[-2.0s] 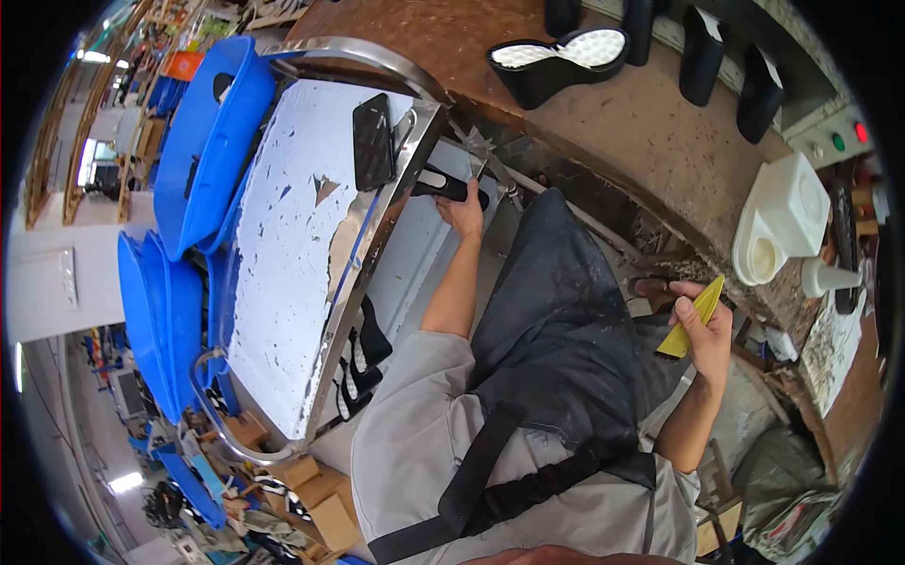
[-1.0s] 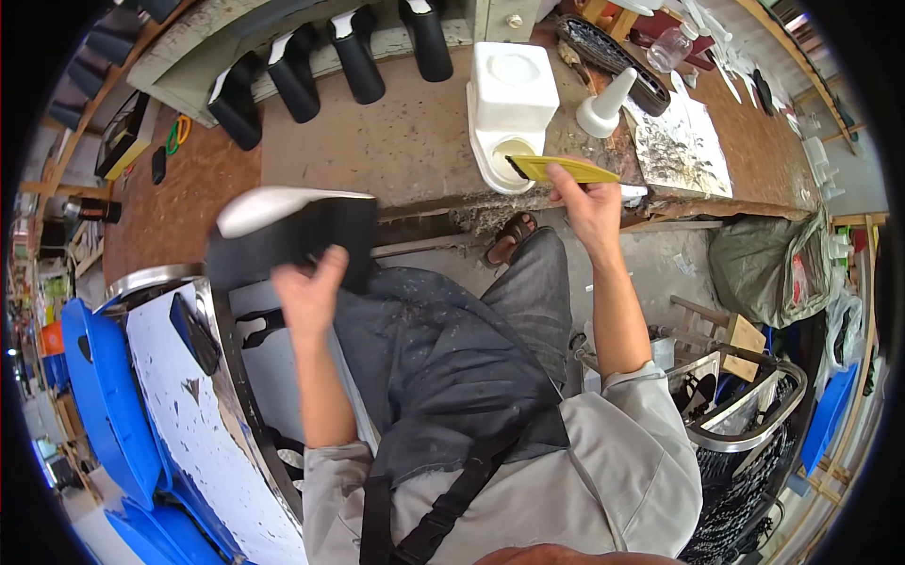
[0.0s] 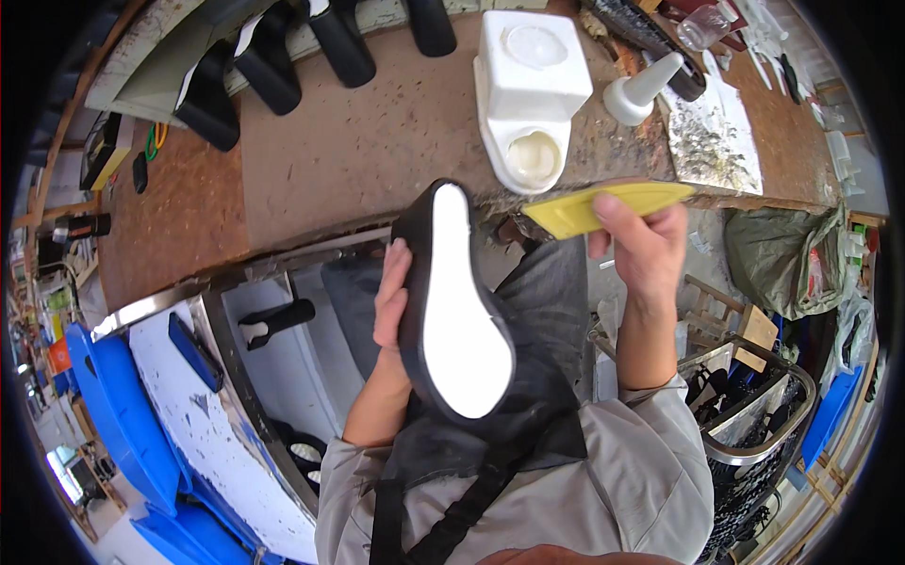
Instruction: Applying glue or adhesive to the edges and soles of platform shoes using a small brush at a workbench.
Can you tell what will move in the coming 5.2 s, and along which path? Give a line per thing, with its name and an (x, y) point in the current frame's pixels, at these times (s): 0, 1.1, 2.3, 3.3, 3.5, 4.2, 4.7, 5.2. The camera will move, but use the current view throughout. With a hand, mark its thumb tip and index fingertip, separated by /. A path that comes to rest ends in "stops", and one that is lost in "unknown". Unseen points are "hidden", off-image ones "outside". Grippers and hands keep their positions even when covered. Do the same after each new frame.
yellow glue brush: (605, 206) (574, 474) (557, 528) (579, 555) (599, 538) (567, 169) (579, 169) (587, 295)
black wedge shoe with white sole: (452, 302) (453, 415) (479, 421) (478, 425) (475, 407) (407, 266) (418, 257) (471, 329)
left hand: (460, 290)/(399, 292) (442, 395)/(397, 413) (472, 381)/(432, 357) (498, 415)/(505, 341) (498, 404)/(487, 313) (383, 286)/(427, 234) (403, 278)/(423, 233) (459, 388)/(480, 318)
right hand: (591, 202)/(582, 198) (552, 477)/(560, 465) (549, 528)/(553, 521) (599, 545)/(581, 526) (599, 519)/(597, 488) (555, 170)/(555, 161) (564, 171)/(562, 171) (588, 305)/(581, 271)

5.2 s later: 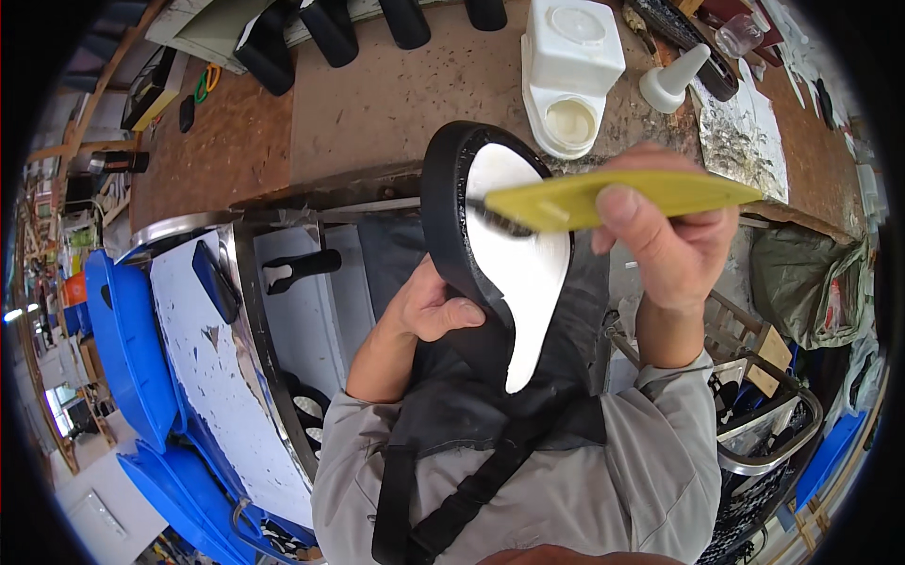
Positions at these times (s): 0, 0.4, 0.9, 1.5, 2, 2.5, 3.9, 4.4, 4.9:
yellow glue brush: (611, 199) (621, 331) (619, 418) (604, 469) (668, 495) (650, 464) (511, 275) (611, 84) (684, 38)
black wedge shoe with white sole: (498, 254) (497, 300) (482, 307) (402, 289) (398, 266) (428, 295) (372, 165) hidden hidden
left hand: (478, 315)/(506, 254) (472, 368)/(501, 290) (459, 371)/(485, 295) (427, 364)/(377, 221) (339, 318)/(361, 199) (408, 362)/(408, 237) (451, 295)/(401, 213) unknown
right hand: (611, 208)/(605, 177) (603, 359)/(612, 299) (606, 436)/(607, 399) (604, 454)/(608, 433) (673, 496)/(671, 471) (612, 491)/(614, 457) (470, 299)/(473, 248) (566, 78)/(555, 57) (637, 3)/outside

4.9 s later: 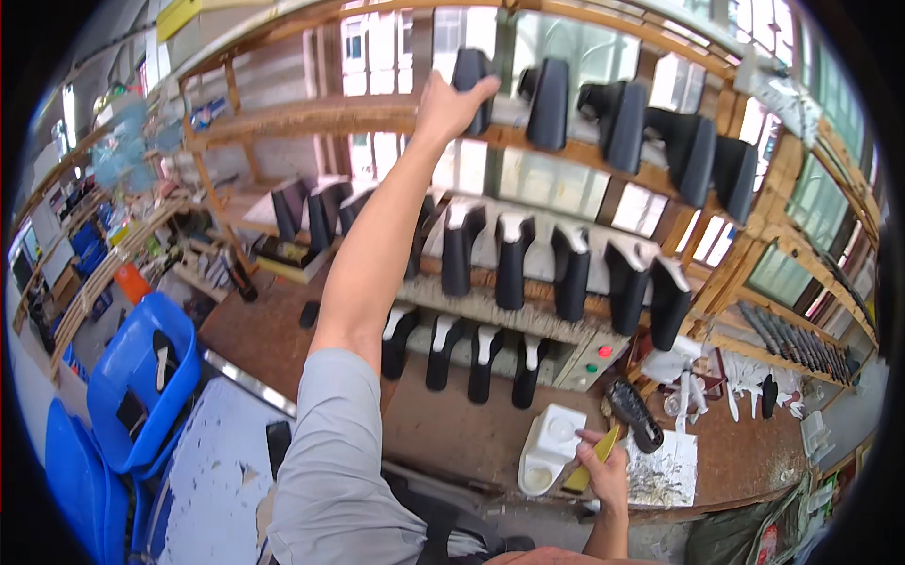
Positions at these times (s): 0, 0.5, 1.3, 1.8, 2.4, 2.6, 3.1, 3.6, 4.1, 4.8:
yellow glue brush: (594, 458) (548, 476) (489, 512) (481, 518) (578, 465) (573, 459) (555, 483) (563, 486) (539, 512) (515, 560)
black wedge shoe with white sole: hidden outside outside outside (450, 436) (459, 434) (485, 478) (482, 500) (484, 529) (468, 554)
black wedge shoe with white sole: hidden outside outside (310, 564) (399, 401) stops
left hand: (493, 89)/(448, 78) (434, 520)/(428, 510) outside outside (421, 423)/(410, 391) (429, 424)/(421, 396) (472, 504)/(469, 484) (462, 508)/(458, 489) (466, 534)/(452, 518) (438, 550)/(440, 532)
right hand: (579, 446)/(579, 436) (555, 473)/(546, 465) (491, 511)/(484, 500) (483, 514)/(476, 506) (572, 461)/(572, 454) (570, 459)/(571, 454) (549, 481)/(550, 479) (559, 485)/(556, 485) (534, 511)/(535, 504) (507, 560)/(509, 552)

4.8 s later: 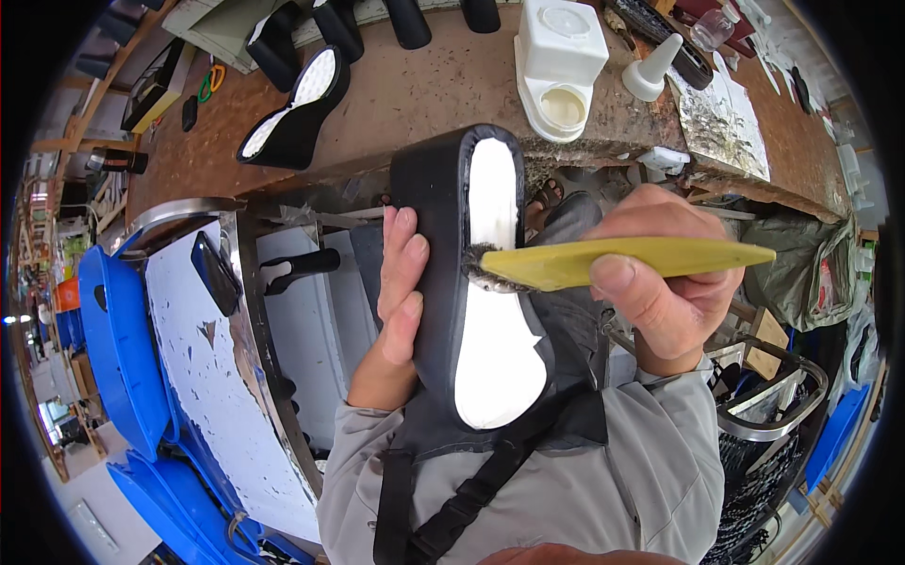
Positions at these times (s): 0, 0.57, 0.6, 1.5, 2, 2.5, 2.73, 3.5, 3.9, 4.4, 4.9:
yellow glue brush: (617, 261) (599, 338) (599, 340) (620, 406) (606, 407) (667, 351) (609, 212) (589, 281) (612, 343) (610, 350) (679, 447)
black wedge shoe with white sole: (474, 282) (484, 266) (484, 269) (519, 327) (494, 313) (438, 244) (430, 256) (471, 271) (454, 253) (379, 227) (381, 233)
left hand: (437, 299)/(414, 255) (475, 244)/(421, 242) (476, 245)/(423, 239) (520, 317)/(508, 233) (513, 306)/(510, 237) (466, 289)/(454, 197) (438, 311)/(439, 205) (457, 346)/(473, 252) (452, 325)/(460, 245) (404, 292)/(346, 210) (321, 271)/(327, 184)
right hand: (595, 270)/(591, 239) (574, 348)/(573, 319) (575, 352)/(573, 322) (600, 422)/(596, 390) (608, 424)/(597, 404) (675, 342)/(657, 299) (620, 206)/(601, 183) (570, 320)/(570, 260) (595, 360)/(592, 326) (625, 369)/(621, 344) (686, 449)/(669, 429)

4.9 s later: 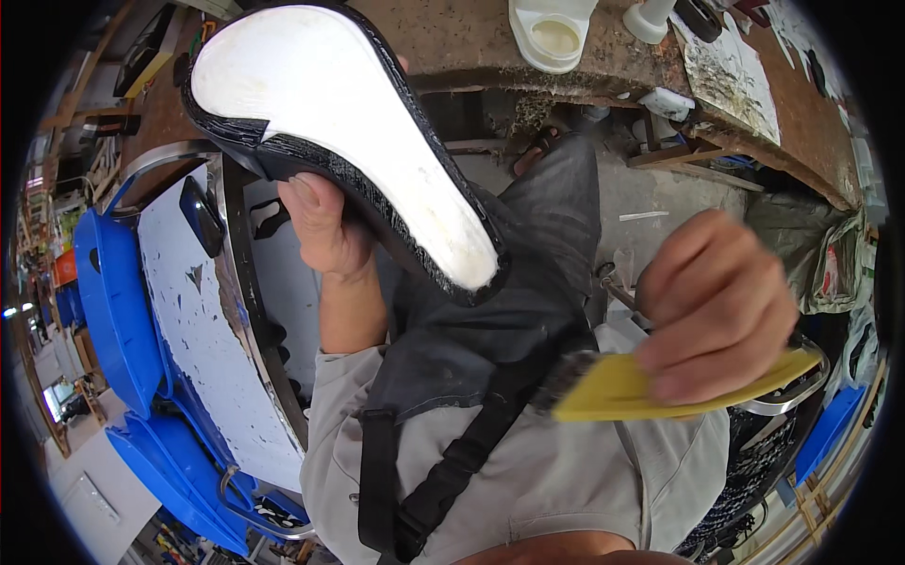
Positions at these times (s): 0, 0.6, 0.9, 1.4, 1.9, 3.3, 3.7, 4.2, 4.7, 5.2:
yellow glue brush: (679, 387) (640, 342) (618, 233) (629, 216) (479, 143) outside (519, 85) outside (581, 48) (589, 54)
black wedge shoe with white sole: (346, 148) (332, 136) (351, 140) (357, 142) (311, 45) hidden hidden hidden hidden hidden
black wedge shoe with white sole: (276, 58) (276, 58) (276, 58) (276, 58) (276, 58) (276, 58) (296, 52) (284, 88) (436, 146) (461, 142)
left hand: (277, 182)/(296, 108) (272, 170)/(288, 110) (310, 200)/(304, 127) (358, 212)/(356, 94) (345, 144)/(317, 34) unknown
right hand: (689, 390)/(667, 361) (627, 371)/(617, 340) (607, 268)/(589, 231) (610, 210)/(580, 163) (447, 164)/(443, 131) outside (525, 70)/(508, 63) outside (573, 46)/(574, 43) (581, 50)/(577, 55)

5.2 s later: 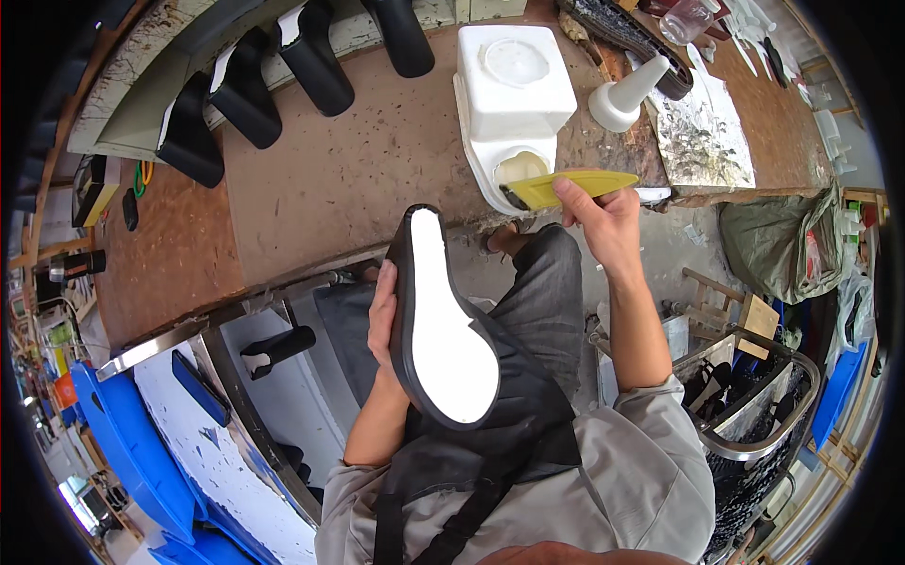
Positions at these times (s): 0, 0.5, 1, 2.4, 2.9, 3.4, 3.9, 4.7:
yellow glue brush: (568, 186) (584, 300) (583, 486) (579, 553) (577, 541) (637, 411) (564, 498) (585, 526)
black wedge shoe with white sole: (443, 318) (453, 375) (455, 408) (495, 447) (465, 432) (396, 375) (448, 396) (468, 425)
left hand: (444, 303)/(388, 287) (456, 365)/(391, 368) (419, 409)/(367, 389) (482, 427)/(480, 363) (483, 424)/(460, 360) (408, 422)/(400, 321) (440, 462)/(450, 394) (448, 490)/(458, 439)
right hand: (560, 186)/(555, 187) (569, 315)/(564, 284) (564, 488)/(564, 468) (571, 557)/(563, 542) outside/(579, 551) (662, 414)/(640, 382) (554, 507)/(550, 479) (585, 538)/(588, 505)

